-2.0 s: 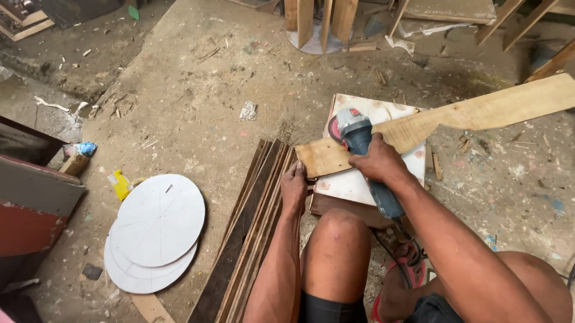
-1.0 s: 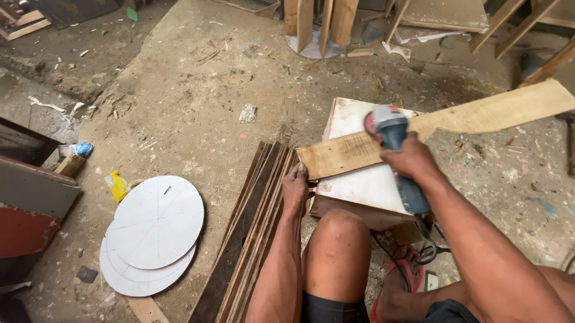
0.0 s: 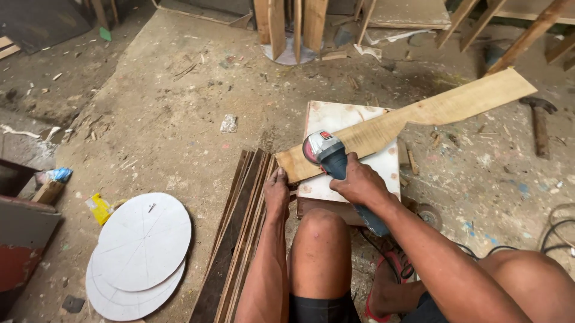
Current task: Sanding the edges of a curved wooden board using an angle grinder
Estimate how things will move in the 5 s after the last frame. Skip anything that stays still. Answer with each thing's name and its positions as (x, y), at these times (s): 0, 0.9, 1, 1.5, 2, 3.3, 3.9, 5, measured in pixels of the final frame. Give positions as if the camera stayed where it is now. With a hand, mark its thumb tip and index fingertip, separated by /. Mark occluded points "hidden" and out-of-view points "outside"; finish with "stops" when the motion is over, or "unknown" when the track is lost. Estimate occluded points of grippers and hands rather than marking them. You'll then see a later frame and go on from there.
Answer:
long curved wooden board: (404, 117) (403, 120) (410, 118) (410, 116) (413, 115) (406, 115) (409, 112) (393, 106)
left hand: (283, 170)/(285, 165) (289, 170)/(291, 164) (289, 170)/(292, 164) (284, 170)/(286, 167) (283, 168)/(284, 165) (283, 170)/(284, 165) (282, 168)/(283, 164) (362, 132)/(348, 139)
right hand: (332, 181)/(352, 164) (382, 168)/(408, 155) (389, 168)/(416, 155) (362, 162)/(387, 143) (361, 149)/(386, 136) (369, 173)/(388, 158) (368, 173)/(389, 157) (528, 149)/(531, 142)

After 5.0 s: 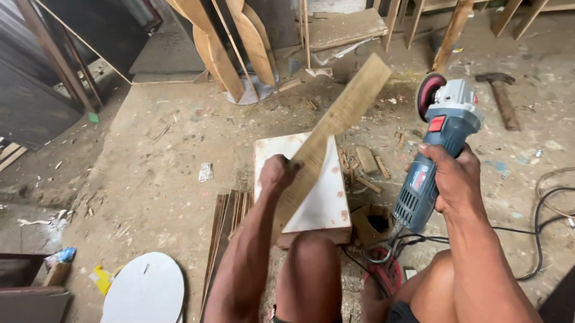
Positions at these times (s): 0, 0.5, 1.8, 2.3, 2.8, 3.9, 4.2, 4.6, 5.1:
long curved wooden board: (323, 133) (170, 102) (235, 195) (233, 193) stops
left hand: (301, 164)/(292, 173) (218, 133)/(209, 129) (317, 200)/(295, 175) (316, 199)/(291, 172) stops
right hand: (430, 153)/(436, 144) (423, 151)/(429, 139) (381, 187)/(396, 172) (383, 186)/(399, 176) (386, 204)/(402, 187) (373, 216)/(390, 204) (376, 221)/(392, 206) (387, 218)/(406, 206) (389, 227)/(410, 212)

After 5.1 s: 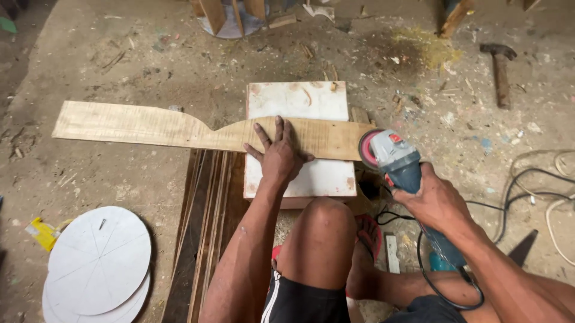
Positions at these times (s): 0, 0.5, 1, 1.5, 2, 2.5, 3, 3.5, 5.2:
long curved wooden board: (214, 140) (215, 141) (215, 140) (216, 141) (215, 139) (212, 138) (217, 138) (213, 136) (273, 156)
left hand: (311, 157)/(286, 122) (313, 157)/(286, 122) (315, 156)/(287, 121) (311, 158)/(287, 122) (311, 158)/(285, 121) (311, 155)/(285, 119) (311, 157)/(287, 121) (310, 154)/(286, 118) (368, 150)/(349, 143)
right hand: (397, 193)/(418, 179) (393, 186)/(411, 172) (406, 169)/(425, 156) (380, 147)/(396, 136) (384, 148)/(407, 139) (389, 156)/(411, 146) (387, 155)/(411, 143) (396, 180)/(414, 164) unknown

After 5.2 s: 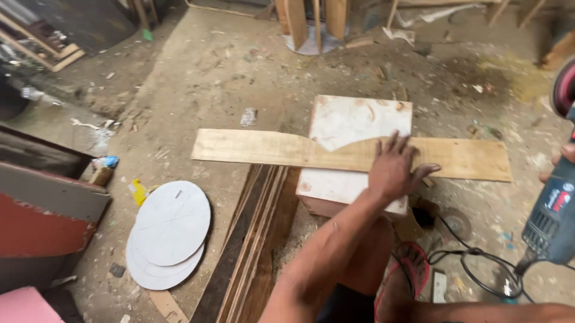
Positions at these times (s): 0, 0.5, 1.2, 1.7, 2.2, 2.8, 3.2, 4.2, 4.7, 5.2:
long curved wooden board: (336, 159) (332, 163) (335, 152) (344, 145) (355, 150) (358, 147) (359, 150) (360, 146) stops

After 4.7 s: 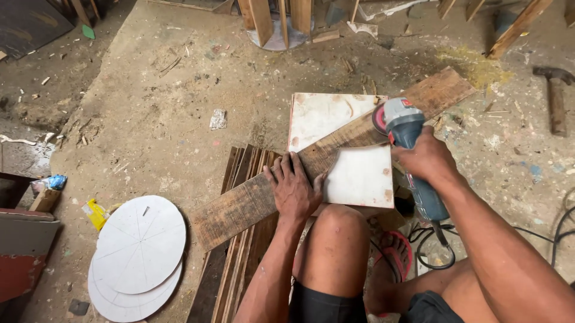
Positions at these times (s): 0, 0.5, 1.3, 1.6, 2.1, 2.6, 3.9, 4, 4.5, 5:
right hand: (388, 152)/(418, 140) (379, 161)/(403, 150) (399, 160)/(428, 150) (376, 167)/(400, 158) (405, 156)/(430, 147) (389, 149)/(411, 137) (406, 156)/(433, 149) (409, 154)/(440, 147) (374, 161)/(396, 150) (417, 133)/(445, 125)

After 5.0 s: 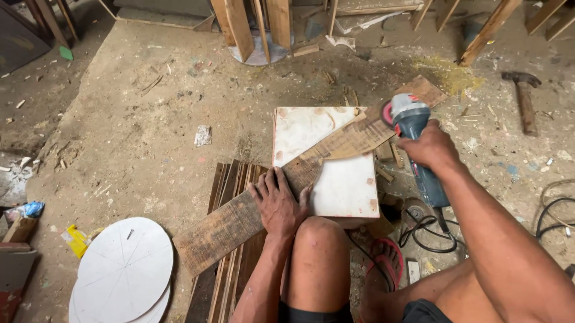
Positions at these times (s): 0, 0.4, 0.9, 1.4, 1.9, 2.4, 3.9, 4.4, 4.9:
right hand: (396, 143)/(423, 134) (349, 167)/(368, 151) (416, 127)/(441, 121) (360, 152)/(376, 137) (413, 112)/(430, 103) (437, 92)/(450, 96) (365, 141)/(383, 127) (433, 104)/(458, 98) (365, 154)/(384, 137)

